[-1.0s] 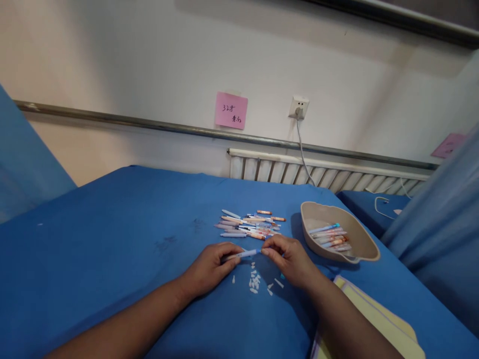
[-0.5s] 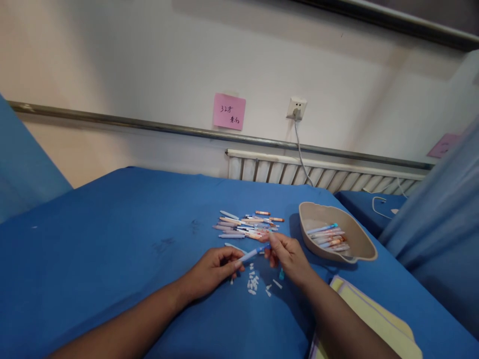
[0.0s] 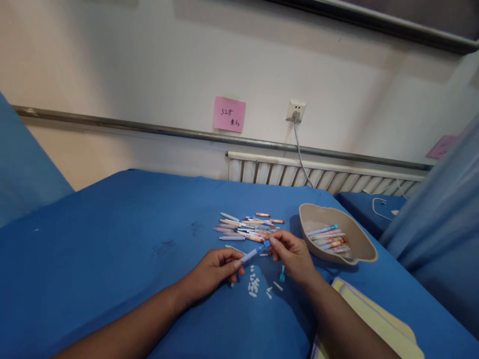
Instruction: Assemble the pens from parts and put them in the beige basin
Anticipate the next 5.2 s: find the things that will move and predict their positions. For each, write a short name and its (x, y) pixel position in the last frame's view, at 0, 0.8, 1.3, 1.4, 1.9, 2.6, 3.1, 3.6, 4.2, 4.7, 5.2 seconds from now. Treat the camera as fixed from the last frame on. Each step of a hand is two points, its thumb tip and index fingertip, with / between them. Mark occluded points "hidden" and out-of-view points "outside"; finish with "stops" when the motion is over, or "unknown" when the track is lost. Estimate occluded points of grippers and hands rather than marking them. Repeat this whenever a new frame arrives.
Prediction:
light blue pen with blue top: (251, 254) (252, 257) (253, 252) (253, 253) (248, 248) (356, 205) (334, 223) hidden hidden hidden hidden
left hand: (245, 264)/(248, 264) (248, 266)/(250, 268) (248, 262)/(249, 266) (247, 261)/(248, 265) (248, 256)/(245, 261) (352, 210)/(343, 215) (334, 231)/(326, 229) (317, 220)/(316, 220) (223, 240)/(226, 240) (225, 242)/(228, 243) (231, 241)/(239, 234)
right hand: (270, 239)/(266, 241) (265, 240)/(269, 248) (272, 238)/(263, 251) (272, 238)/(262, 240) (272, 229)/(265, 228) (255, 248)/(249, 242) (250, 244)/(247, 228) unknown

